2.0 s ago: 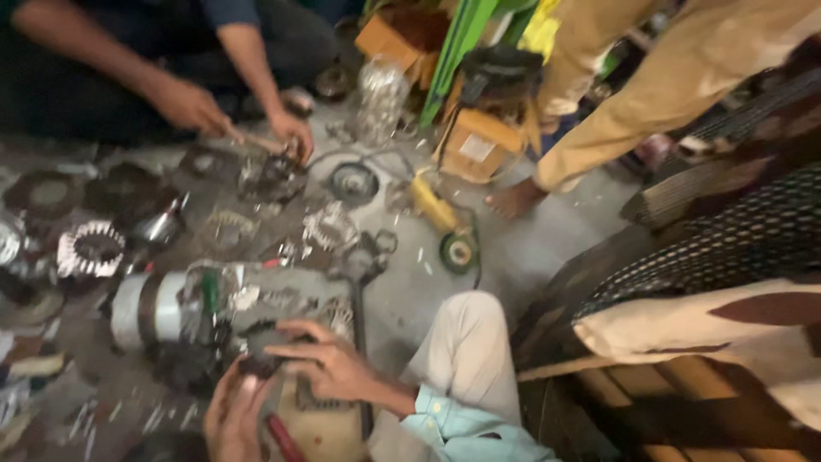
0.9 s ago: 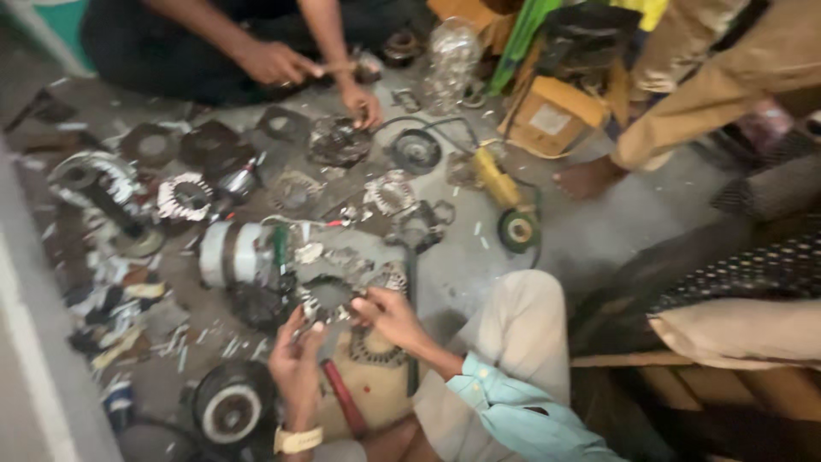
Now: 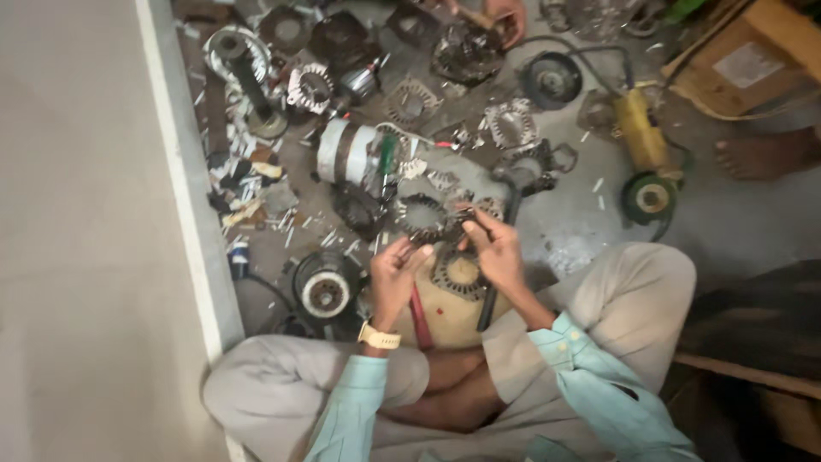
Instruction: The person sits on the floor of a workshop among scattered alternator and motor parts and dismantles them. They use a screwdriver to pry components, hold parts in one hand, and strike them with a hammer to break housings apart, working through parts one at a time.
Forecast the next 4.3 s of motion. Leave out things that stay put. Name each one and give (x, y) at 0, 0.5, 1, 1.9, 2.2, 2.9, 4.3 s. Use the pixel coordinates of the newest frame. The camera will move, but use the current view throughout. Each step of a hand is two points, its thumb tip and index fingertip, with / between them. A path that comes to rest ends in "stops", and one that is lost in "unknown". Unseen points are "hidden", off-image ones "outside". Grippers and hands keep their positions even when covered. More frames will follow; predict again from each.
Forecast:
left hand: (427, 250)/(424, 236) (418, 245)/(416, 237) (433, 253)/(422, 262) (431, 250)/(426, 235) (433, 253)/(429, 241) (431, 249)/(428, 246) (406, 235)/(427, 240)
right hand: (465, 226)/(459, 209) (462, 225)/(457, 210) (478, 220)/(470, 223) (444, 257)/(440, 232) (450, 254)/(449, 237) (447, 252)/(444, 234) (458, 237)/(460, 233)

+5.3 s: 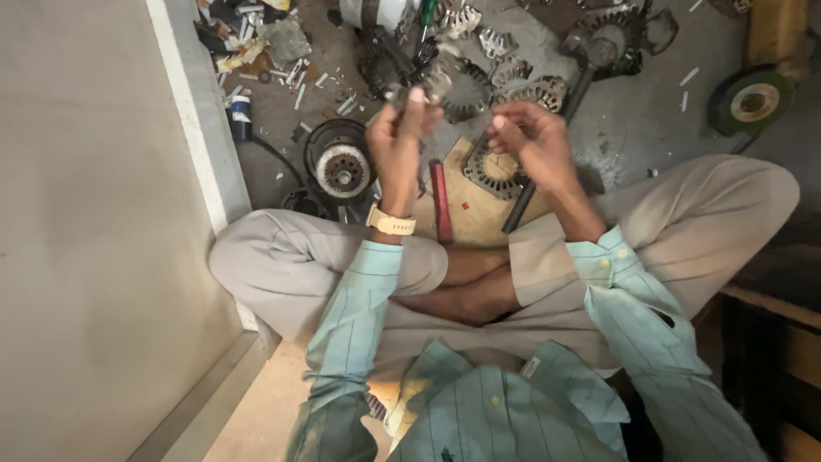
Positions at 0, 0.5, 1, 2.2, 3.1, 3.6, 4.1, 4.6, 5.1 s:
thin shiny lamination strip: (430, 83) (365, 70) (393, 103) (394, 109) (394, 97) (394, 102) (397, 104) (438, 118) (439, 115)
small metal rotor with shaft: hidden (405, 173) (516, 116) (526, 169) hidden hidden hidden hidden hidden
left hand: (417, 96)/(427, 93) (346, 90)/(363, 83) (373, 113)/(389, 114) (381, 101)/(387, 107) (385, 90)/(393, 95) (388, 94)/(398, 96) (391, 93)/(401, 97) (452, 121)/(438, 122) (454, 120)/(441, 118)
right hand: (498, 121)/(493, 111) (427, 163)/(432, 144) (527, 139)/(523, 138) (534, 188)/(524, 182) unknown

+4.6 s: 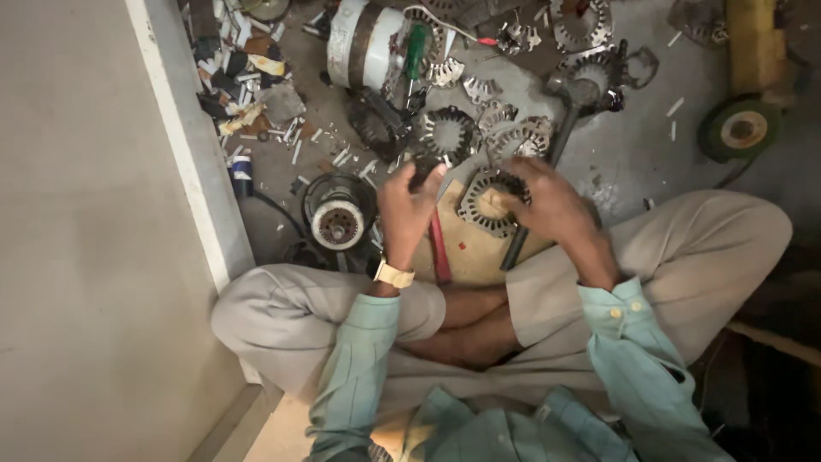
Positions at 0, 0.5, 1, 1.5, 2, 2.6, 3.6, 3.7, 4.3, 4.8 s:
thin shiny lamination strip: (430, 167) (429, 165) (417, 154) (399, 133) (403, 136) (423, 154) (412, 143) (422, 148) hidden hidden
dark toothed stator ring: (448, 133) (448, 133) (448, 133) (448, 133) (448, 133) (448, 133) (448, 133) (449, 133) (476, 161) (478, 171)
square slotted stator stack: (493, 201) (491, 205) (493, 192) (504, 51) stops
left hand: (443, 169)/(430, 169) (444, 168)/(431, 167) (432, 154)/(419, 156) (414, 137)/(420, 138) (415, 140)/(418, 141) (440, 152)/(430, 160) (426, 146)/(419, 140) (433, 146)/(429, 137) (470, 171)/(467, 160) (480, 188)/(477, 180)
right hand: (502, 199)/(510, 160) (499, 197)/(509, 170) (509, 179)/(520, 163) (487, 108)/(511, 75) (537, 100)/(531, 100) (572, 102)/(578, 94) (446, 185)/(448, 182) (444, 195)/(448, 191) (490, 186)/(485, 167) (478, 201)/(491, 193)

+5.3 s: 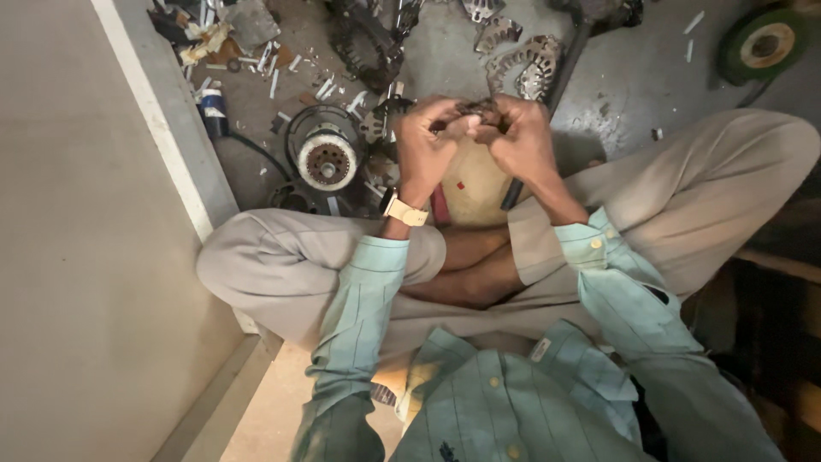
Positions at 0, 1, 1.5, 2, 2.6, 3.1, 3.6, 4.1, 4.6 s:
dark toothed stator ring: (477, 112) (474, 93) (474, 88) (472, 84) (476, 79) (497, 77) (478, 92) (476, 96) (471, 94)
left hand: (472, 116)/(469, 106) (484, 103)/(479, 84) (469, 99)/(466, 80) (461, 90)/(450, 82) (454, 83)/(444, 77) (461, 91)/(450, 86) (461, 92)/(447, 92) (453, 92)/(444, 99) (459, 95)/(454, 100)
right hand: (471, 129)/(485, 130) (520, 83)/(526, 74) (511, 93)/(524, 94) (508, 97)/(521, 104) (499, 95)/(513, 105) (493, 91)/(506, 90) (485, 100)/(496, 95) (477, 109)/(486, 100) (487, 100)/(494, 83)

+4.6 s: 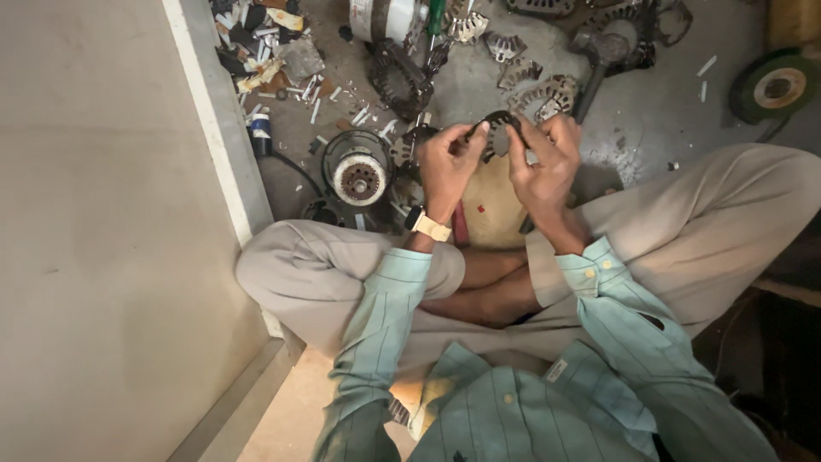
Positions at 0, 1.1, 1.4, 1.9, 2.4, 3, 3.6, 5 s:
dark-handled hammer: (580, 113) (580, 113) (580, 113) (580, 113) (580, 113) (580, 113) (580, 113) (563, 177)
dark toothed stator ring: (498, 123) (475, 129) (470, 125) (473, 119) (476, 123) (489, 137) (493, 131) (472, 107)
left hand: (484, 128)/(478, 132) (464, 121)/(469, 128) (481, 126)/(479, 123) (476, 123)/(479, 119) (475, 130)/(472, 122) (483, 142)/(486, 130) (492, 148)/(481, 121) (467, 115)/(464, 105)
right hand: (509, 132)/(516, 118) (491, 151)/(485, 117) (492, 153)/(484, 123) (493, 158)/(483, 120) (501, 142)/(494, 108) (497, 135)/(497, 130) (509, 122)/(501, 120) (564, 164)/(561, 147)

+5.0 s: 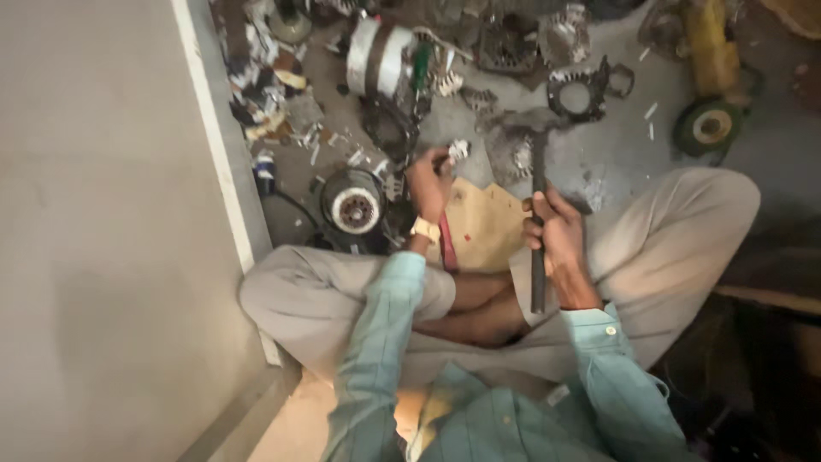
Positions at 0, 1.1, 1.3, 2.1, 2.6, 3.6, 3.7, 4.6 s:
dark-handled hammer: (538, 205) (526, 167) (493, 188) (516, 173) (504, 180) (493, 189) hidden hidden
left hand: (451, 159)/(448, 151) (454, 152)/(454, 146) (453, 154)/(452, 146) (449, 145)/(450, 140) (450, 156)/(440, 126) (452, 154)/(445, 127) stops
right hand: (539, 198)/(536, 184) (530, 212)/(539, 173) (497, 219)/(495, 174) (522, 210)/(528, 179) (511, 206)/(510, 173) (497, 227)/(491, 200) (492, 224)/(488, 199) (503, 211)/(504, 191)

